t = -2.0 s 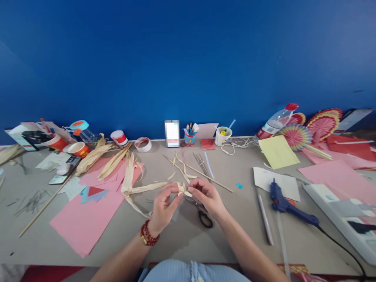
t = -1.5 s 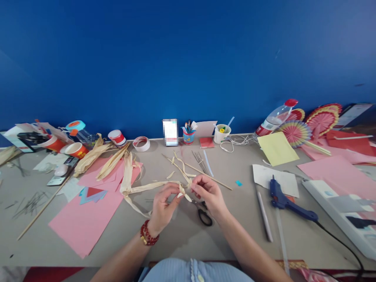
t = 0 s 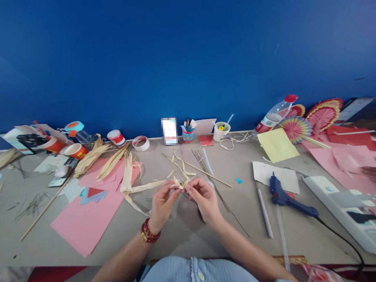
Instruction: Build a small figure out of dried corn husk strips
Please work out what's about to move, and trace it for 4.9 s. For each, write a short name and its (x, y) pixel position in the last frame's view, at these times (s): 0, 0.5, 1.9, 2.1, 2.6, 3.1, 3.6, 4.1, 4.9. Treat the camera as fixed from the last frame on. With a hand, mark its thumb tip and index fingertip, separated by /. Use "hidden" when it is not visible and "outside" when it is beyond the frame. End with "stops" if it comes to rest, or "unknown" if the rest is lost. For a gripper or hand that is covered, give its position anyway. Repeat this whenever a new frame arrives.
small corn husk petal cluster: (178, 185) (178, 187) (182, 187) (181, 187) (182, 193) (182, 195) (181, 198) (182, 198) (180, 195)
small corn husk petal piece: (186, 185) (185, 192) (185, 188) (185, 188) (187, 193) (187, 195) (187, 197) (187, 198) (185, 192)
left hand: (179, 190)/(179, 191) (180, 194)/(178, 195) (181, 195)/(182, 195) (182, 195)/(183, 196) (181, 198)/(184, 199) (183, 201)/(184, 201) (179, 201)/(183, 200) stops
right hand: (186, 185)/(189, 191) (187, 194)/(186, 190) (188, 191)/(188, 192) (187, 193)/(187, 193) (188, 196)/(188, 198) (188, 197)/(188, 201) (186, 201)/(187, 201) (186, 200)/(186, 200) (189, 201)/(188, 202)

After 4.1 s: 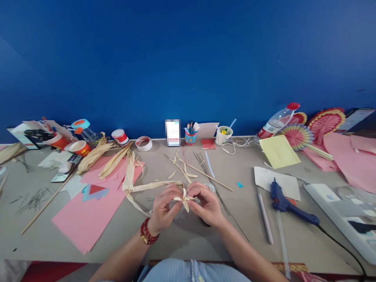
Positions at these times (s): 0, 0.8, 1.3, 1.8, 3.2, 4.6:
small corn husk petal cluster: (184, 198) (183, 195) (185, 191) (181, 188) (182, 190) (181, 186)
small corn husk petal piece: (189, 199) (187, 193) (191, 200) (187, 191) (186, 189) (194, 188)
left hand: (182, 201)/(184, 203) (183, 199)/(182, 201) (184, 199)/(182, 199) (180, 194)/(178, 195) (179, 195)/(181, 195) (181, 192)/(181, 191)
right hand: (188, 201)/(189, 201) (191, 202)/(190, 202) (193, 201)/(192, 202) (186, 197)/(189, 198) (187, 194)/(188, 197) (195, 188)/(197, 194)

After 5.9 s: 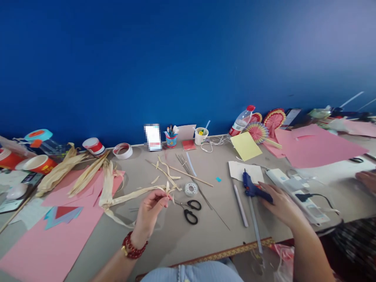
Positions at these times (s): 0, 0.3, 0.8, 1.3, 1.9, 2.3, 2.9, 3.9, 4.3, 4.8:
blue hot glue gun: (253, 190) (252, 189) (259, 186) (239, 194) (196, 211) (193, 212) (193, 214) (191, 218) (195, 219) (247, 180)
small corn husk petal cluster: (167, 190) (168, 188) (168, 188) (169, 188) (170, 191) (170, 191) (170, 192) (169, 192) (167, 192) (155, 182)
left hand: (167, 197)/(166, 197) (167, 196)/(166, 196) (167, 195)/(166, 195) (167, 196)/(166, 195) (169, 198)/(167, 197) (170, 199)/(168, 198) (170, 200)/(167, 198) (170, 201)/(167, 198) (168, 198)/(165, 196) (158, 191)/(155, 189)

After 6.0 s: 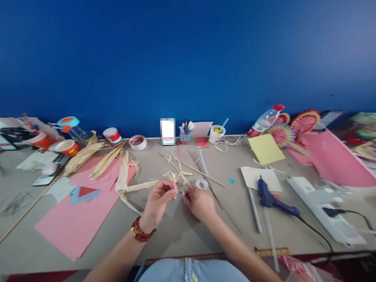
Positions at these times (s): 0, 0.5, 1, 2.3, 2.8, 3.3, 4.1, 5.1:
small corn husk petal cluster: (175, 179) (177, 182) (180, 185) (179, 187) (176, 188) (179, 188) (184, 190) (185, 189)
small corn husk petal piece: (183, 193) (193, 188) (185, 185) (184, 188) (185, 197) (185, 195) (187, 192) (187, 191)
left hand: (176, 191)/(173, 189) (179, 192)/(176, 191) (180, 195)/(176, 192) (179, 197)/(176, 195) (178, 197)/(176, 197) (180, 196)/(176, 197) (184, 200)/(179, 199) (184, 198)/(181, 197)
right hand: (187, 196)/(187, 196) (193, 191)/(196, 194) (186, 190)/(187, 191) (187, 195)/(188, 197) (188, 199)/(186, 199) (187, 200)/(186, 201) (187, 195)/(188, 199) (188, 196)/(189, 199)

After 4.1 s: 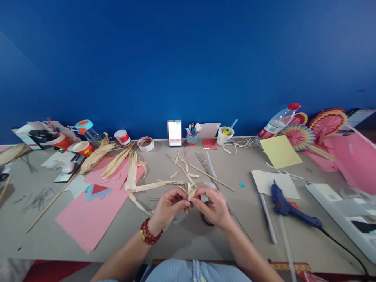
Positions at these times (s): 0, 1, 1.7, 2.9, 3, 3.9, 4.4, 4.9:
small corn husk petal piece: (193, 194) (193, 193) (192, 192) (191, 195) (191, 195) (187, 198) stops
left hand: (190, 202)/(185, 201) (191, 200)/(188, 199) (188, 197)/(187, 198) (187, 198)/(188, 199) (187, 198)/(187, 199) (184, 198)/(185, 198) stops

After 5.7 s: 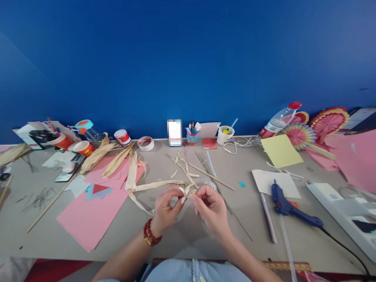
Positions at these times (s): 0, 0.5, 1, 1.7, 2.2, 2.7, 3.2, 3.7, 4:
small corn husk petal piece: (184, 198) (188, 190) (189, 196) (187, 200) (189, 192) (190, 192) (191, 194) (192, 198) (191, 199)
right hand: (192, 193)/(198, 202) (194, 195)/(193, 196) (189, 198)/(192, 204) (190, 199)/(192, 198) (189, 197)/(190, 199) (189, 196)/(191, 198) (190, 198)/(193, 196) (189, 202)/(192, 199) (190, 201)/(193, 199)

